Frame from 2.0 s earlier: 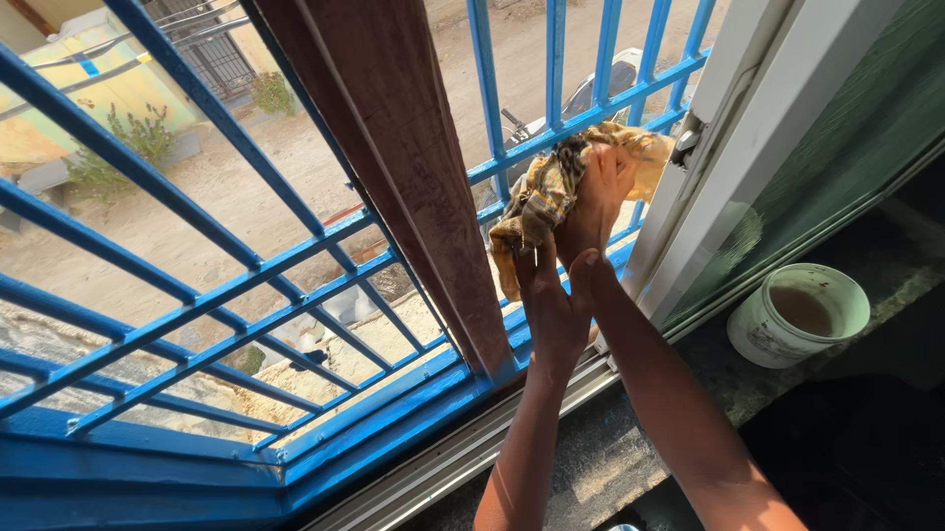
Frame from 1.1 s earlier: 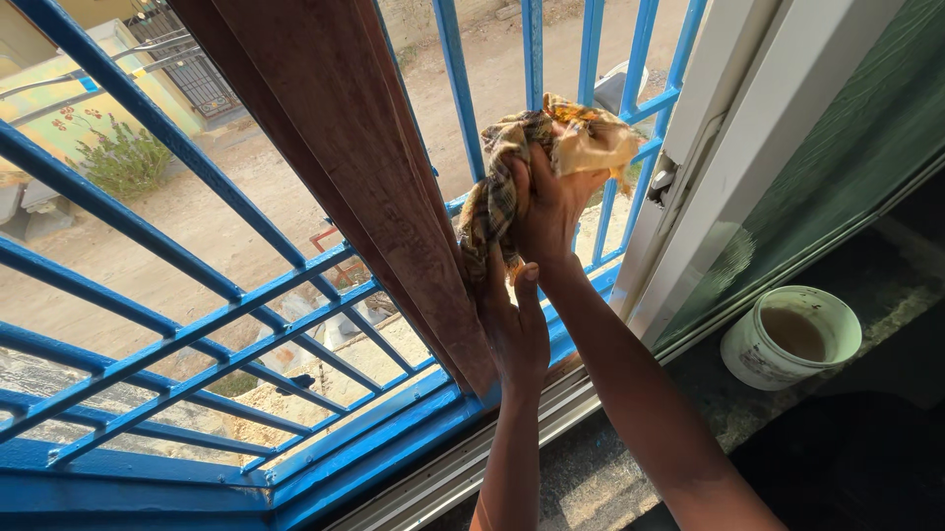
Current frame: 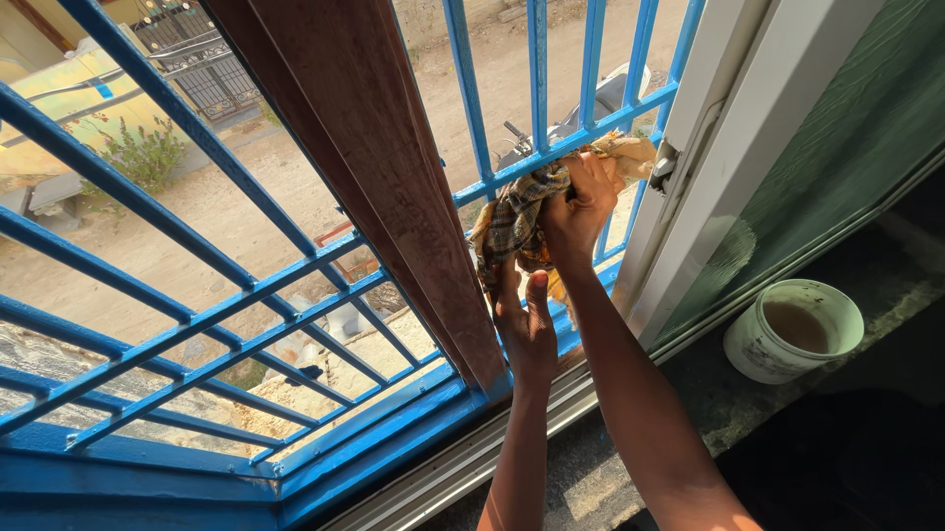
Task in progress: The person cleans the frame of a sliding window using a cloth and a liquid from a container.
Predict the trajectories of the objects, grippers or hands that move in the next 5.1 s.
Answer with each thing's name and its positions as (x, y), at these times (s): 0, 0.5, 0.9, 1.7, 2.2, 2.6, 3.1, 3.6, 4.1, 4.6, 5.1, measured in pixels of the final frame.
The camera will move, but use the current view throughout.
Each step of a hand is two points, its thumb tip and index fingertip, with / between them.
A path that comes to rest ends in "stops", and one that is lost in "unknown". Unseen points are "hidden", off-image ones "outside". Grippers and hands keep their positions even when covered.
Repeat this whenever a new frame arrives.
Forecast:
yellow checked cloth: (539, 199) (530, 220) (499, 160) (516, 212) (528, 69) (453, 26) (511, 137) outside (512, 72) (570, 122) outside
left hand: (539, 275)/(511, 247) (539, 282)/(515, 256) (516, 298)/(492, 254) (515, 287)/(490, 267) (536, 225)/(495, 180) (560, 62)/(470, 11) (598, 187)/(526, 155) outside (597, 115)/(505, 65) outside (571, 77)/(474, 13)
right hand: (550, 177)/(546, 167) (514, 233)/(518, 208) (481, 154)/(490, 107) (492, 261)/(471, 223) (514, 86)/(560, 21) (481, 26)/outside (541, 115)/(550, 100) outside (524, 74)/(556, 30) outside (470, 48)/outside

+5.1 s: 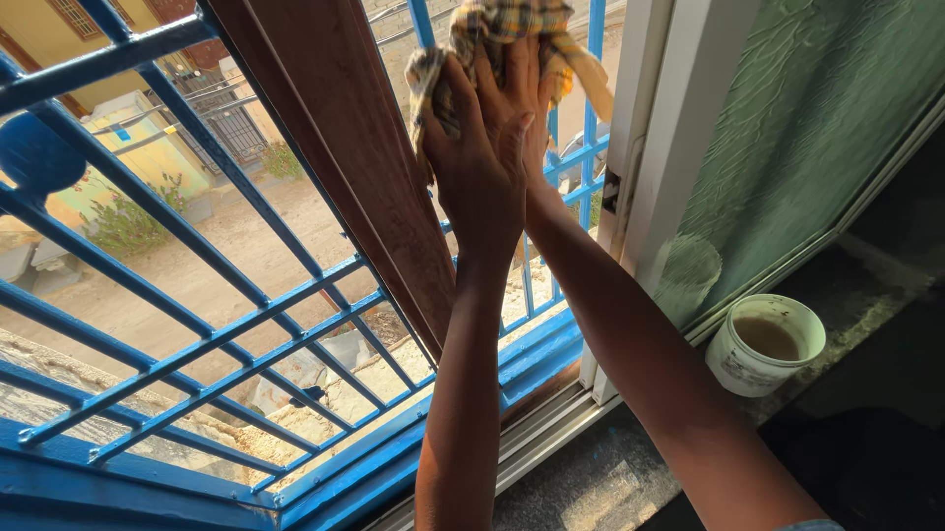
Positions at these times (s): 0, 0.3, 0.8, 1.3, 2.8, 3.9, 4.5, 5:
yellow checked cloth: (495, 52) (518, 150) (425, 76) (401, 150) (498, 352) (500, 371) (468, 327) (474, 353)
left hand: (533, 122)/(451, 68) (553, 195)/(481, 154) (498, 132)/(400, 62) (450, 280)/(423, 241) (488, 389)/(486, 384) (498, 419)/(498, 413) (484, 393)/(470, 371) (497, 404)/(490, 388)
right hand: (451, 95)/(467, 44) (478, 199)/(481, 157) outside (406, 175)/(391, 116) (489, 345)/(483, 330) (501, 390)/(493, 382) (457, 333)/(448, 345) (472, 374)/(458, 364)

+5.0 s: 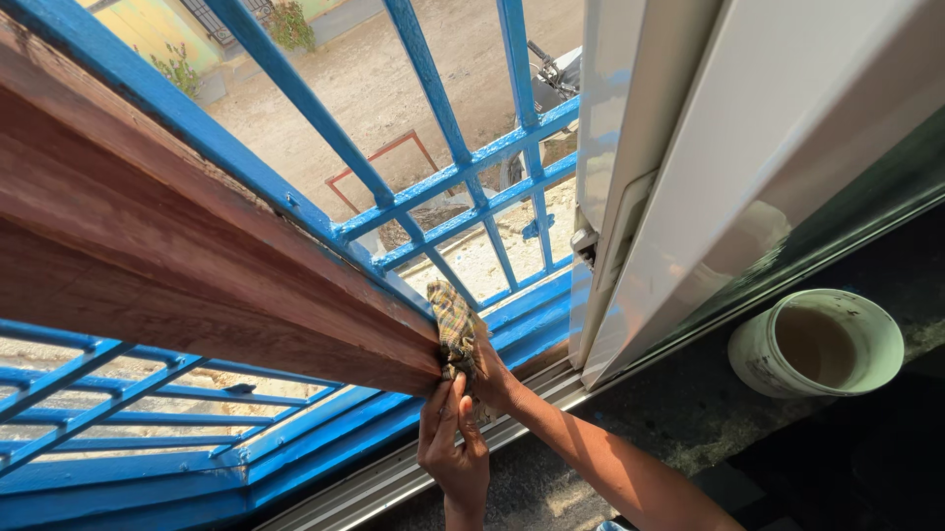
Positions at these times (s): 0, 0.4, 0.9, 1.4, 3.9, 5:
yellow checked cloth: (453, 332) (483, 352) (301, 201) (340, 210) hidden outside
left hand: (466, 397)/(462, 378) (473, 404)/(470, 389) (343, 372)/(277, 327) (372, 313)/(345, 265) unknown
right hand: (450, 353)/(439, 337) (489, 381)/(477, 371) (347, 248)/(333, 188) (337, 230)/(341, 192) unknown

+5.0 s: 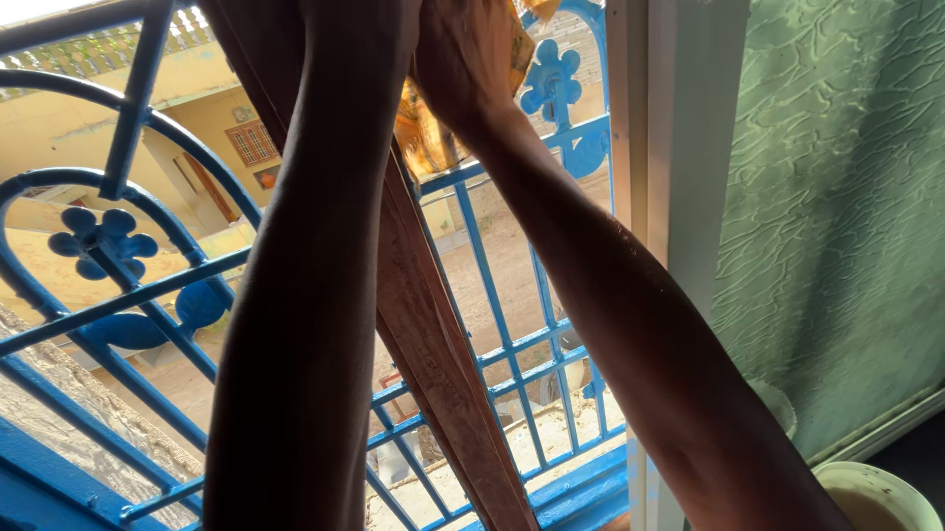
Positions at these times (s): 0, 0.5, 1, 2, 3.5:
yellow checked cloth: (431, 118) (430, 112) (435, 81) (363, 19) outside
right hand: (414, 16)/(416, 19) (448, 17)/(433, 10) unknown

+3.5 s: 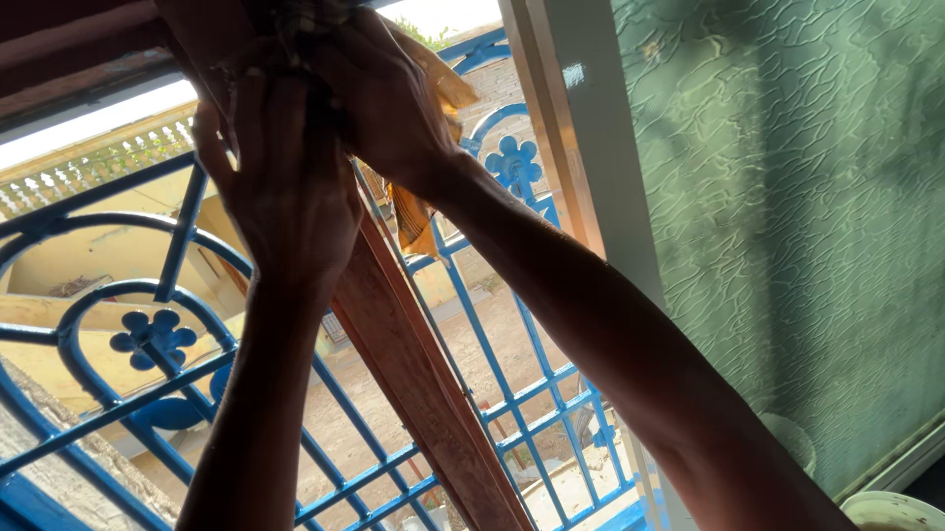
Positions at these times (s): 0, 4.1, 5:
yellow checked cloth: (376, 96) (548, 134) (555, 127)
right hand: (324, 83)/(311, 39) (517, 74)/(527, 78) unknown

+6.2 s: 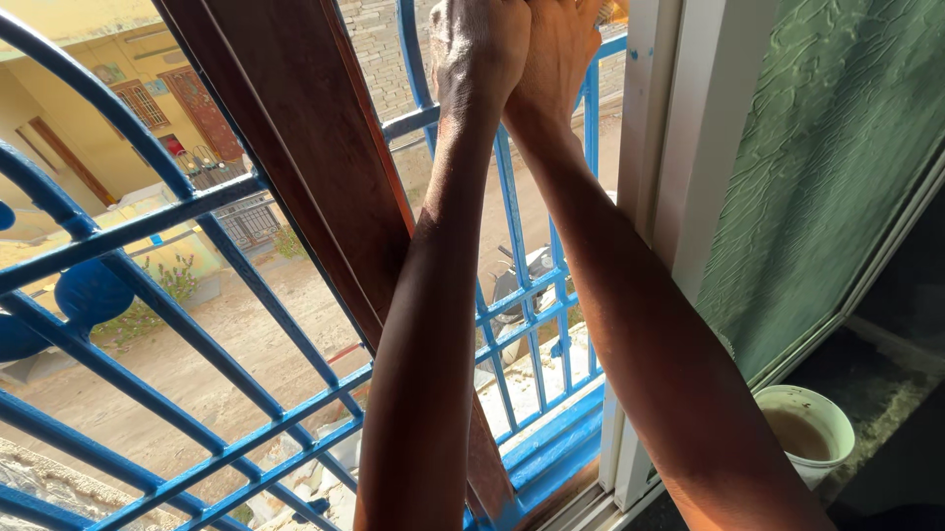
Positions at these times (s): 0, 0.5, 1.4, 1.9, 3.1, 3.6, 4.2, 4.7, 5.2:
yellow checked cloth: (608, 12) (541, 23) (528, 177) (527, 115) (521, 99) (553, 109) (547, 148) (526, 240) (517, 310)
left hand: (510, 8)/outside (499, 25)/(490, 12) (504, 188)/(482, 175) (508, 94)/(467, 84) (475, 85)/(487, 101) (503, 92)/(518, 78) (530, 145)/(537, 165) (531, 260)/(521, 263) (520, 354)/(511, 345)
right hand: (477, 29)/(512, 5) (501, 16)/(536, 24) (516, 210)/(541, 189) (495, 134)/(549, 98) (529, 98)/(576, 52) (562, 118)/(595, 60) (539, 171)/(570, 130) (509, 280)/(532, 250) (510, 356)/(512, 333)

